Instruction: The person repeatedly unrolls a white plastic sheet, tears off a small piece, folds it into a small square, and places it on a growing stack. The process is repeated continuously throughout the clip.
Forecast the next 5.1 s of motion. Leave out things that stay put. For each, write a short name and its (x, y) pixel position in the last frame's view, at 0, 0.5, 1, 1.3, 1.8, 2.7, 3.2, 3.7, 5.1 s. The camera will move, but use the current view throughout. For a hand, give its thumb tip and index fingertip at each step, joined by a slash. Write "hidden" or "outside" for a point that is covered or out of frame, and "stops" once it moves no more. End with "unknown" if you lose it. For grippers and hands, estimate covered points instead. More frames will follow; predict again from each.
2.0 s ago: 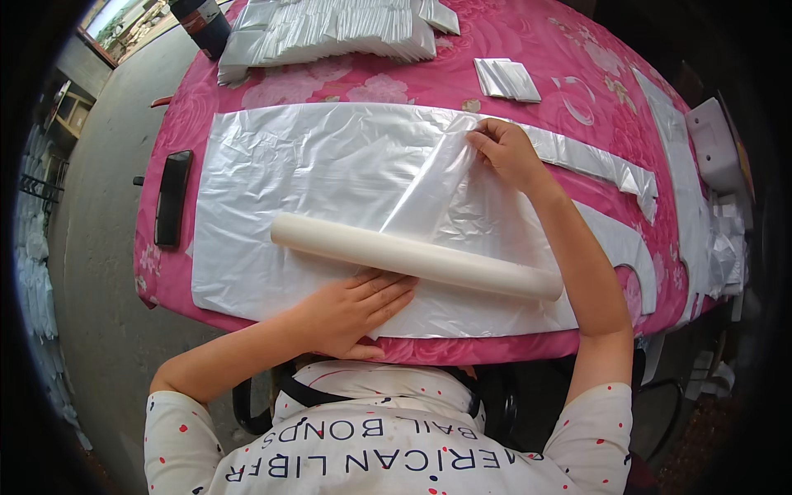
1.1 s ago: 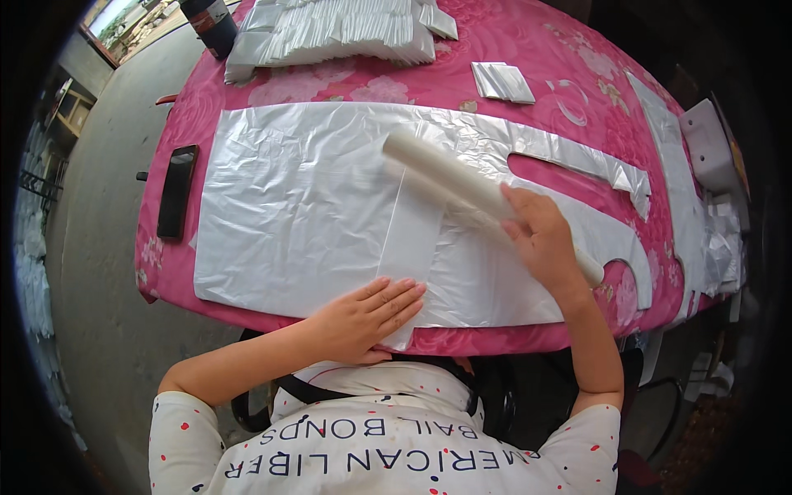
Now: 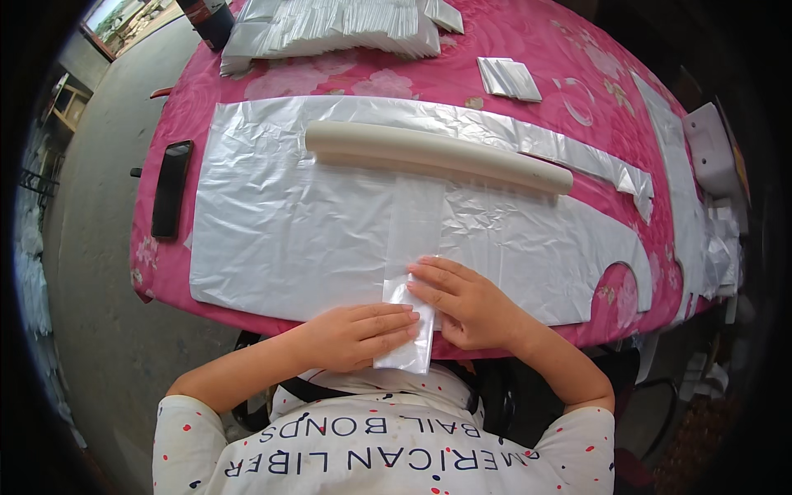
white plastic apron sheet: (413, 254) (423, 227) (421, 209) (422, 209) (415, 262) (428, 231) (425, 233) (374, 260) (531, 85)
left hand: (381, 351)/(412, 329) (400, 275)/(397, 232) (412, 288)/(414, 230) (400, 266)/(414, 218) (381, 309)/(412, 279) (437, 266)/(440, 209) (444, 280)/(427, 204) (319, 353)/(328, 348) (374, 321)/(385, 294)
right hand: (444, 308)/(414, 284) (438, 260)/(434, 251) (433, 253)/(447, 213) (442, 247)/(424, 212) (434, 294)/(421, 281) (439, 236)/(443, 250) (471, 266)/(480, 253) (325, 291)/(330, 239) (518, 189)/(520, 172)

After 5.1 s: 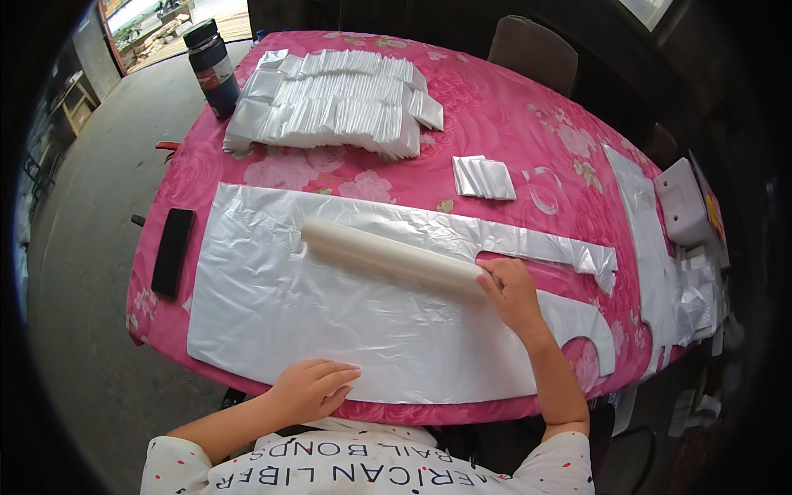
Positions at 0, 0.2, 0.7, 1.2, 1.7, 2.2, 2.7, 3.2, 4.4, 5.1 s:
white plastic tube: (406, 260) (396, 317) (454, 330) (458, 331) (465, 335) (454, 333) (458, 335) (455, 338) (461, 336) (451, 335)
white plastic apron sheet: (350, 295) (350, 295) (350, 295) (383, 302) (373, 289) (354, 284) (364, 292) (363, 290) stops
left hand: (348, 392)/(358, 371) (398, 386)/(407, 336) (469, 401)/(469, 360) (469, 402)/(467, 365) (480, 377)/(479, 338) (259, 293)/(262, 282) (434, 356)/(453, 323) (439, 345)/(444, 305) (439, 339)/(446, 303) (420, 229)/(432, 237)
right hand: (478, 282)/(482, 265) (446, 367)/(443, 347) (577, 322)/(583, 303) (595, 330)/(600, 329) (461, 387)/(458, 359) (436, 435)/(457, 418) (437, 432)/(445, 423) (457, 363)/(462, 372) (260, 314)/(258, 288) (458, 379)/(454, 334)

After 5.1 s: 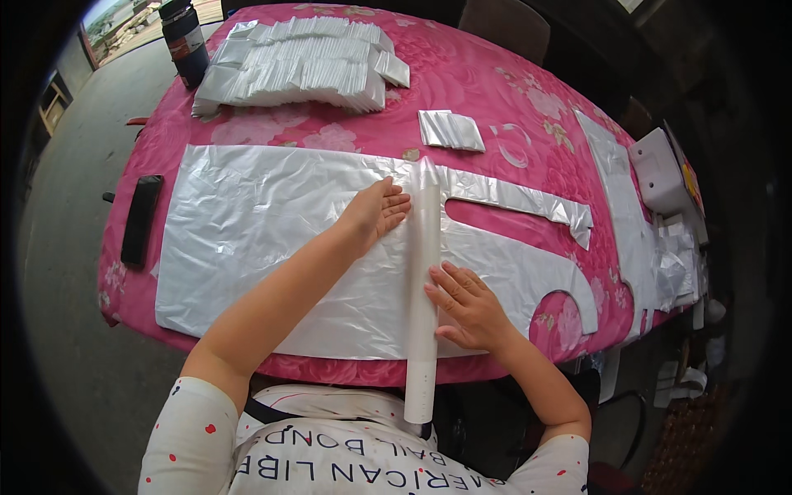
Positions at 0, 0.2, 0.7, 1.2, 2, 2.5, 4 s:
white plastic tube: (424, 287) (377, 286) (238, 269) (187, 249) (279, 244) (297, 319) (350, 291)
white plastic apron sheet: (328, 247) (329, 256) (235, 254) (186, 234) (281, 227) (309, 297) (338, 267)
left hand: (388, 177)/(402, 188) (325, 194)/(338, 192) (179, 338)/(186, 323) (203, 366)/(171, 329) (239, 374)/(286, 357) (254, 378)/(282, 394) (333, 353)/(345, 317)
right hand: (435, 333)/(428, 285) (337, 332)/(326, 274) (248, 300)/(233, 265) (162, 256)/(159, 209) (239, 243)/(259, 210) (381, 190)/(389, 179) (378, 197)/(380, 199)

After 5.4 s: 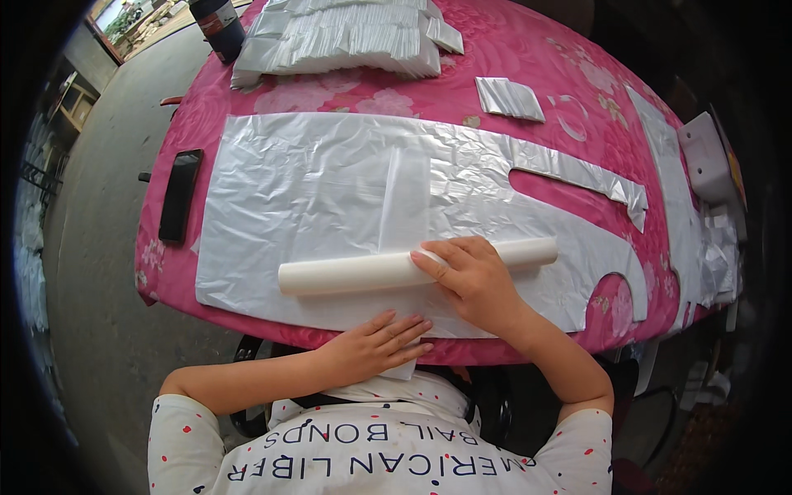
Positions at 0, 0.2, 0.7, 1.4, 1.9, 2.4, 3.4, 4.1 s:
white plastic tube: (418, 267) (416, 187) (416, 165) stops
white plastic apron sheet: (403, 247) (400, 258) (400, 273) (408, 234) (407, 233) (406, 235) (400, 253) (397, 253)
left hand: (391, 357)/(429, 340) (390, 359)/(429, 343) (379, 358)/(405, 339) (390, 283)/(386, 238) (406, 315)/(402, 256) (385, 280)/(402, 245) (388, 276)/(365, 220) (428, 296)/(404, 223)
right hand: (441, 281)/(418, 253) (436, 201)/(415, 171) (432, 307)/(399, 284) (422, 267)/(423, 270) (421, 276)/(430, 243) (428, 270)/(417, 230) (419, 257)/(426, 272) (424, 275)/(436, 272)

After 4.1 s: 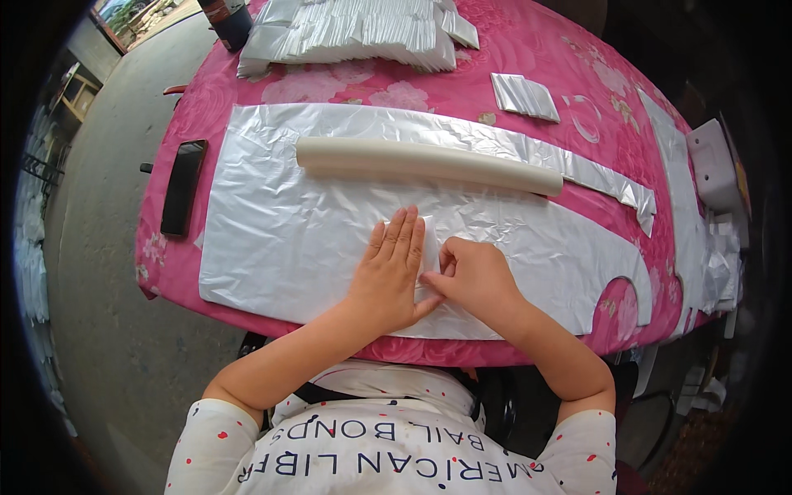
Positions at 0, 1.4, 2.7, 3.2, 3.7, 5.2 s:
white plastic tube: (431, 162) (431, 162) (431, 244) (482, 246) (500, 256) (494, 267)
white plastic apron sheet: (411, 251) (543, 100) (550, 103) stops
white plastic apron sheet: (359, 217) (359, 217) (359, 217) (359, 217) (438, 224) (408, 221)
left hand: (439, 295)/(416, 220) (351, 339)/(359, 314) (466, 322)/(469, 269) (491, 334)/(499, 293) (517, 323)/(530, 270) (473, 276)/(479, 227)
right hand: (435, 274)/(447, 271) (557, 105)/(554, 107) (486, 320)/(487, 279) (633, 278)/(638, 268) (556, 290)/(564, 288) (475, 374)/(484, 370)

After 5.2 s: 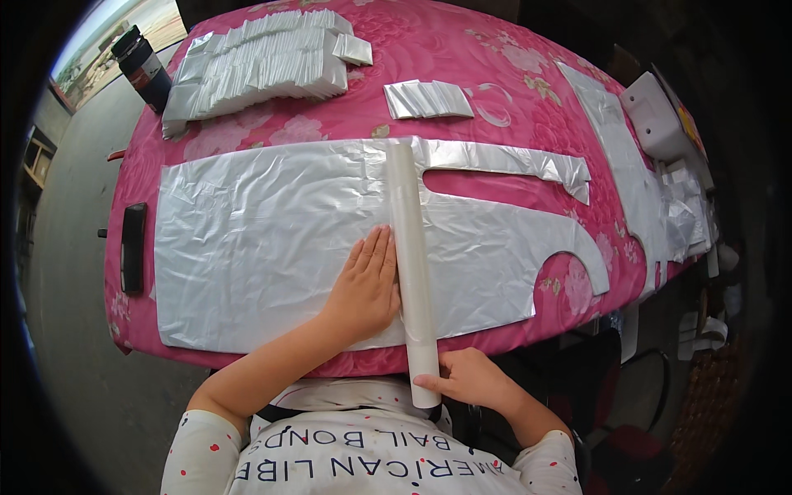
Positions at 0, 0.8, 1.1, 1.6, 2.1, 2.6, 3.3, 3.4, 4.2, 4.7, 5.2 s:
white plastic tube: (412, 272) (412, 268) (412, 268) (412, 268) (412, 268) (278, 278) (175, 274) (173, 275) (251, 261) (284, 319) (279, 329)
white plastic apron sheet: (328, 245) (325, 242) (322, 244) (313, 242) (314, 240) (282, 255) (199, 250) (198, 251) (281, 227) (305, 290) (298, 298)
left hand: (394, 285)/(390, 238) (394, 285)/(391, 239) (394, 286)/(388, 240) (395, 273)/(392, 229) (356, 148)/(382, 164) (200, 220)/(226, 215) (213, 378)/(176, 346) (214, 381)/(183, 348) (246, 371)/(272, 344) (244, 389)/(286, 391) (240, 395)/(282, 400)
right hand: (415, 377)/(430, 372) (576, 139)/(570, 127) (457, 80)/(429, 66) (203, 291)/(195, 247) (430, 302)/(422, 260) (242, 376)/(219, 340) (151, 281)/(143, 247) (157, 269)/(152, 224) (213, 260)/(229, 232) (323, 177)/(330, 170) (326, 207)/(329, 214)

